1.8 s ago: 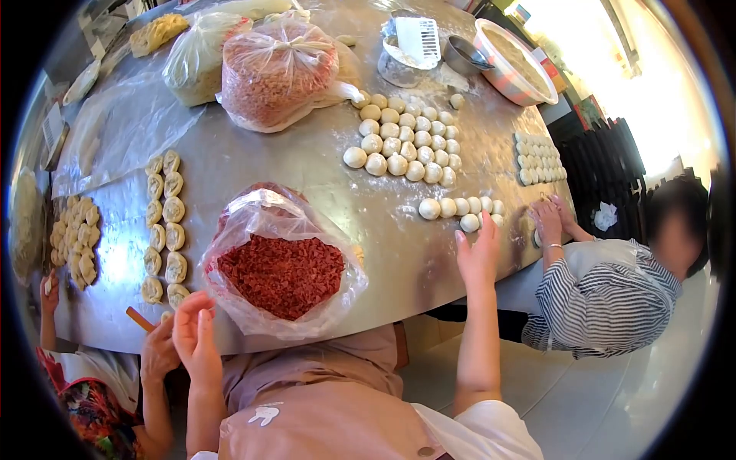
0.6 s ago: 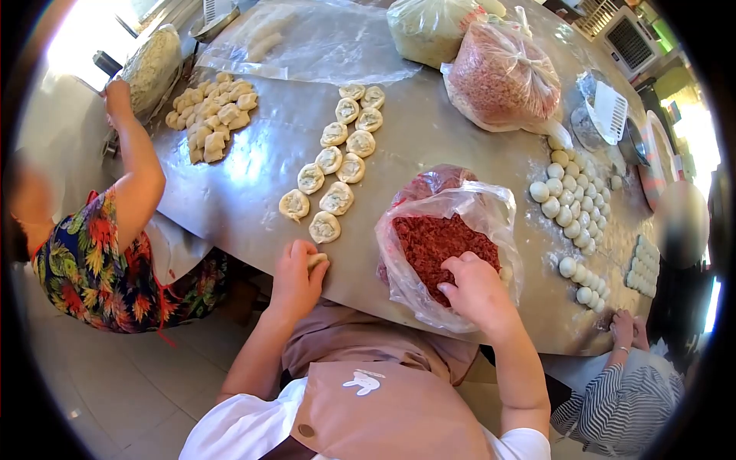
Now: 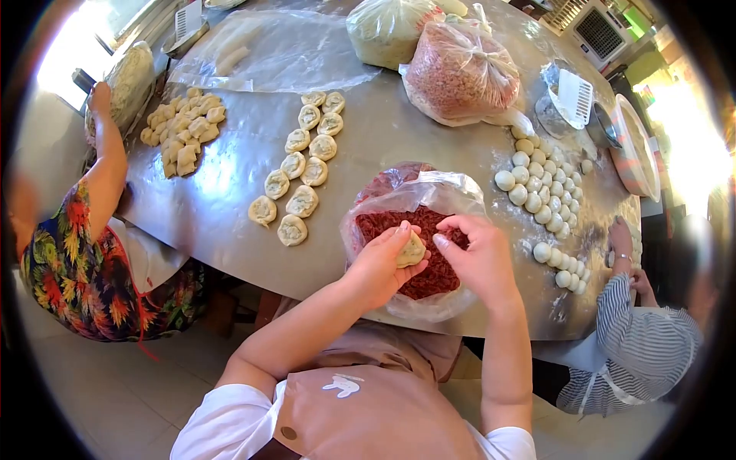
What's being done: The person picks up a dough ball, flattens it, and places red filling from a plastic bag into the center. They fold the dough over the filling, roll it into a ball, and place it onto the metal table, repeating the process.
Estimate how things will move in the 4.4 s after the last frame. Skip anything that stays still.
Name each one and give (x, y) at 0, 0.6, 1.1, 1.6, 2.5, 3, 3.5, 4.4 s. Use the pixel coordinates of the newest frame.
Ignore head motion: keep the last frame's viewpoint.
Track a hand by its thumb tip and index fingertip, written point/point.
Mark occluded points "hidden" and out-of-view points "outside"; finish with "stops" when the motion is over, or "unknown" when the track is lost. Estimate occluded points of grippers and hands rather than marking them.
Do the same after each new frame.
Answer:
round dough piece: (409, 250) (414, 241) (417, 241) (424, 259) (428, 252) (432, 251) (445, 262) (458, 279)
left hand: (404, 225)/(421, 230) (419, 237)/(433, 234) (426, 239)/(432, 232) (427, 244)/(442, 240) (436, 258)/(445, 237) (430, 248)/(445, 231) (435, 265)/(449, 235) (433, 262)/(468, 245)
right hand: (441, 239)/(444, 227) (429, 256)/(427, 233) (430, 257)/(434, 226) (403, 286)/(437, 228) (447, 250)/(435, 234) (431, 256)/(431, 228) (485, 242)/(469, 209) (503, 262)/(507, 191)

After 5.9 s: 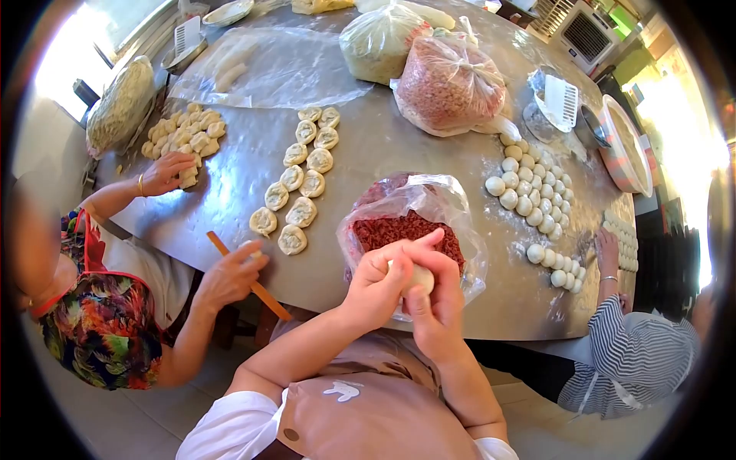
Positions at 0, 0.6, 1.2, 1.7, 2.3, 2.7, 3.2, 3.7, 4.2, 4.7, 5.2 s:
round dough piece: (419, 279) (411, 285) (554, 287) (551, 274) stops
round dough piece: hidden (270, 254) (270, 254) (270, 254) (270, 254) (264, 252) (266, 261) (264, 270) (231, 259) (262, 272) (408, 260)
left hand: (400, 254)/(437, 241) (432, 287)/(453, 284) (406, 266)/(415, 241) (371, 275)/(378, 257) (265, 249)/(261, 234) (272, 251)/(248, 241) (278, 261)/(263, 251) (272, 273)/(265, 262) (236, 257)/(239, 252) (263, 265)/(276, 257) (416, 256)/(428, 241)
right hand: (434, 289)/(414, 258) (446, 286)/(408, 277) (544, 288)/(562, 280) (546, 276)/(561, 267) (548, 277)/(561, 270) (418, 284)/(423, 258) (372, 261)/(380, 224) (383, 268)/(384, 238) (380, 266)/(382, 238) (380, 268)/(383, 249) (401, 284)/(405, 274)

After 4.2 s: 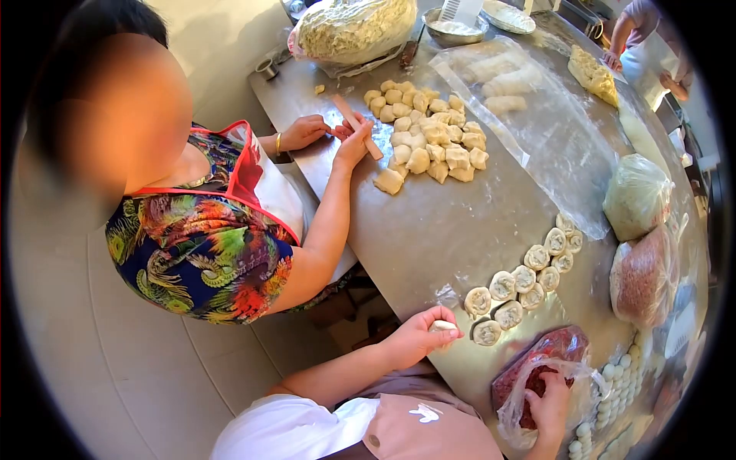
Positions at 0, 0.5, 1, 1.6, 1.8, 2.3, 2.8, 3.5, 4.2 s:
round dough piece: (444, 328) (490, 389) (557, 423) (565, 419) (556, 421) (547, 403) (556, 399) (562, 391) (561, 414)
left hand: (453, 334)/(455, 326) (500, 390)/(511, 389) (563, 425)/(573, 417) (573, 409)/(576, 409) (565, 412)/(566, 415) (557, 391)/(559, 394) (563, 387)/(569, 388) (566, 391)/(570, 388) (564, 409)/(569, 409)
right hand: (527, 395)/(543, 378) (527, 399)/(538, 387) (529, 418)/(534, 411) (534, 405)/(536, 396) (533, 404)/(535, 394) (564, 412)/(570, 403) (558, 410)/(571, 398) (561, 405)/(575, 393) (543, 421)/(577, 396)

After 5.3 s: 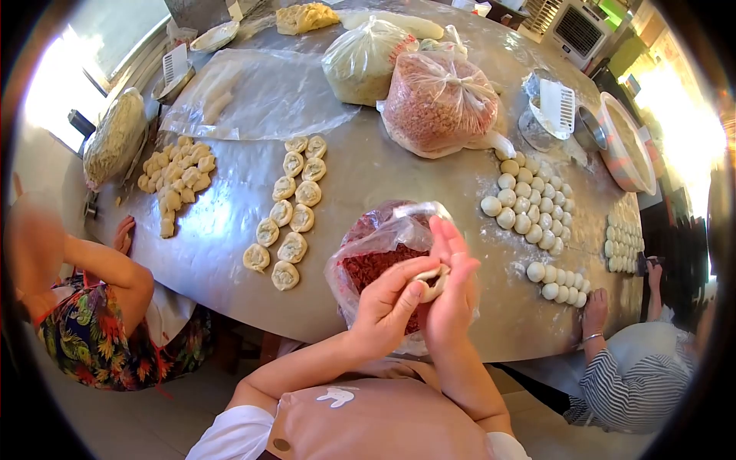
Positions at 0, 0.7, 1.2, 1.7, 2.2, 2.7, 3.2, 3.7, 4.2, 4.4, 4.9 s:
round dough piece: (431, 283) (433, 281) (397, 274) (402, 281) (402, 286) (544, 299) (540, 288) stops
left hand: (421, 287)/(436, 260) (423, 294)/(438, 241) (373, 237)/(404, 255) (388, 265)/(416, 233) (420, 281)/(440, 266) (420, 289)/(428, 259) (412, 291)/(417, 270) (291, 277)/(301, 265) (246, 272)/(221, 261) (252, 265)/(231, 257) (259, 261)/(265, 250)
right hand: (474, 259)/(444, 226) (453, 246)/(464, 199) (405, 288)/(426, 238) (436, 277)/(404, 266) (440, 276)/(393, 287) (535, 302)/(554, 293) (533, 293)/(548, 282) (535, 297)/(547, 288) (375, 294)/(381, 258) (385, 314)/(384, 281) (409, 308)/(413, 297)

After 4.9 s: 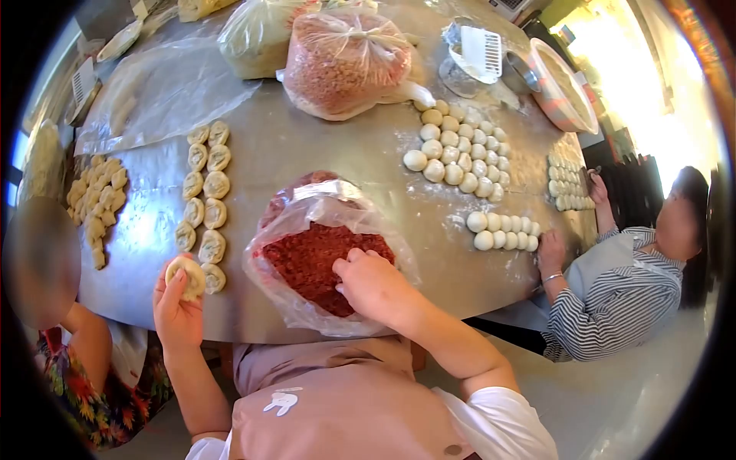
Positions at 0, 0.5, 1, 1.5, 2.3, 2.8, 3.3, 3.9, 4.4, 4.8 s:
round dough piece: (185, 278) (329, 264) (325, 277) (321, 263) (337, 287) (352, 252) (326, 265) (334, 269) (323, 265) (316, 264)
left hand: (175, 272)/(179, 259) (322, 250)/(338, 247) (317, 249)/(335, 240) (313, 247)/(331, 243) (342, 271)/(352, 253) (324, 255)/(322, 226) (331, 258)/(346, 244) (336, 278)/(345, 246) (307, 266)/(315, 208) (337, 245)/(347, 235)
right hand: (343, 286)/(345, 274) (360, 249)/(364, 233) (338, 268)/(327, 242) (350, 270)/(351, 242) (339, 284)/(331, 255) (384, 229)/(355, 227) (322, 267)/(321, 247) (346, 257)/(331, 220) (317, 256)/(322, 224) (434, 230)/(352, 177)

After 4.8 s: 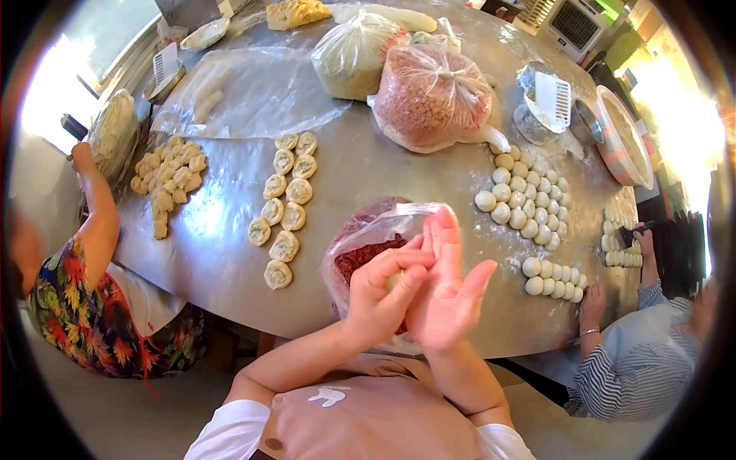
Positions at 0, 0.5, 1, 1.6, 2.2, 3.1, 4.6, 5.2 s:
round dough piece: (394, 279) (385, 276) (386, 293) (393, 296) (413, 295) (524, 283) stops
round dough piece: (277, 274) (277, 274) (277, 274) (277, 274) (277, 274) (277, 274) (279, 273) (298, 269)
left hand: (417, 267)/(426, 259) (388, 272)/(407, 227) (372, 273)/(408, 265) (388, 267)/(414, 269) (408, 290)/(432, 279) (396, 286)/(405, 279) (273, 278)/(261, 279) (302, 273)/(288, 264)
right hand: (502, 266)/(438, 210) (408, 283)/(397, 267) (400, 292)/(385, 285) (412, 290)/(392, 297) (417, 298)/(405, 277) (516, 286)/(534, 278) (405, 308)/(412, 288) (400, 313)/(395, 302)

